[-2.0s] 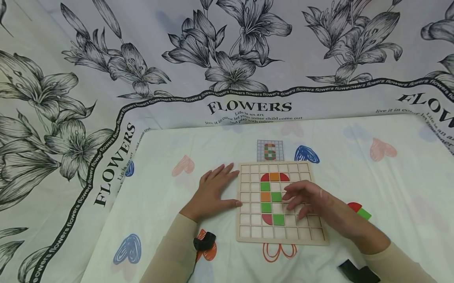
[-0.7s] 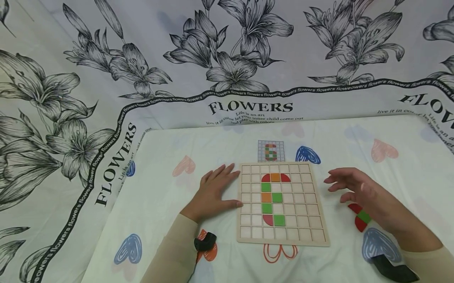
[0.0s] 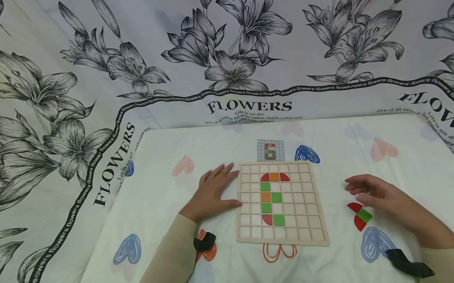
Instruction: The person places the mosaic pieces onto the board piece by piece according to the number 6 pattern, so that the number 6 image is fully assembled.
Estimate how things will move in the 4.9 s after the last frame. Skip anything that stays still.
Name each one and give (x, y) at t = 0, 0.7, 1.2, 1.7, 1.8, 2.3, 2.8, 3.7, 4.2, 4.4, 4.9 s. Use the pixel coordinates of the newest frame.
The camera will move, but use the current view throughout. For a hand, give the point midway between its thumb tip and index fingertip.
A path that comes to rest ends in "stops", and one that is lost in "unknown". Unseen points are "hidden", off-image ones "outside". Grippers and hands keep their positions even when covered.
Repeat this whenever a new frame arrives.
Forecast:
red quarter-circle mosaic piece: (354, 207) (354, 207) (352, 204) (353, 203) (352, 202) (353, 196) (352, 192) (347, 192) (339, 192) (337, 192) (327, 188)
right hand: (349, 190) (349, 203) (348, 205) (346, 206) (346, 205) (346, 200) (347, 194) (343, 196) (333, 195) (332, 195) (321, 192)

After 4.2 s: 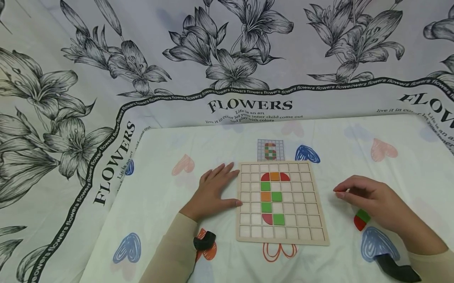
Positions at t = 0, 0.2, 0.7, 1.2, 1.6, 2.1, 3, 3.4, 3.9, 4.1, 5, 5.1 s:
red quarter-circle mosaic piece: (340, 191) (337, 191) (328, 187) (316, 184) (309, 182) (304, 186) (292, 192) (290, 194) stops
right hand: (334, 195) (332, 195) (322, 191) (311, 187) (303, 183) (298, 186) (288, 192) (287, 194) (286, 194) (286, 193) (295, 180) (297, 179)

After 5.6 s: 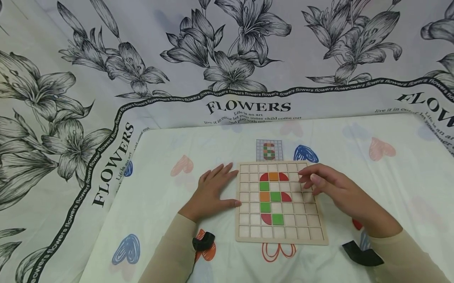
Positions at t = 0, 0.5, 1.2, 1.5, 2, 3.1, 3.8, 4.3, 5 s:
right hand: (302, 177) (310, 173) (326, 178) (332, 183) (349, 185) (360, 210) stops

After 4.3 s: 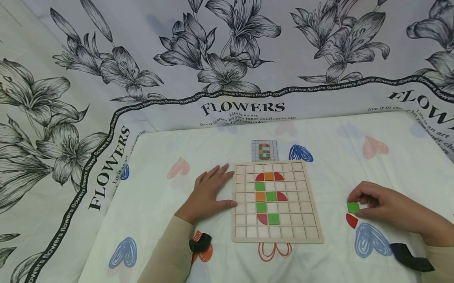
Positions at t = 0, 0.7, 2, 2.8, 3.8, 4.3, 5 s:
green square mosaic piece: (353, 208) (357, 205) (352, 198) (350, 197) (338, 198) (329, 198) (311, 196)
right hand: (351, 208) (352, 207) (348, 197) (348, 195) (336, 196) (329, 196) (308, 194)

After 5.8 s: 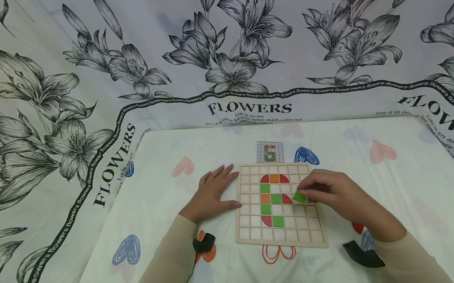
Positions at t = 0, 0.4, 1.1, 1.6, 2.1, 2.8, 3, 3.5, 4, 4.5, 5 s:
green square mosaic piece: (300, 197) (294, 202) (289, 208) stops
right hand: (296, 195) (291, 199) (284, 206) (282, 207) (282, 205) (289, 194) (292, 188) (304, 178) (314, 174) (326, 176) (334, 183)

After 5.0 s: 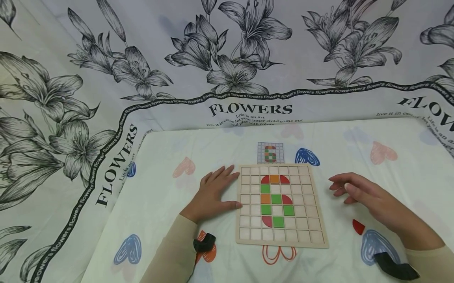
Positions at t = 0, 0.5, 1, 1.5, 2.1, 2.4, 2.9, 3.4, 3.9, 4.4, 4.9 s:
red quarter-circle mosaic piece: (358, 226) (358, 226) (358, 226) (358, 226) (356, 223) (355, 223) (355, 214) (353, 203) (351, 201) (345, 200) (337, 205)
right hand: (334, 184) (337, 199) (341, 215) (345, 218) (352, 223) (352, 225) (349, 218) (347, 206) (343, 206) (341, 202) (335, 205)

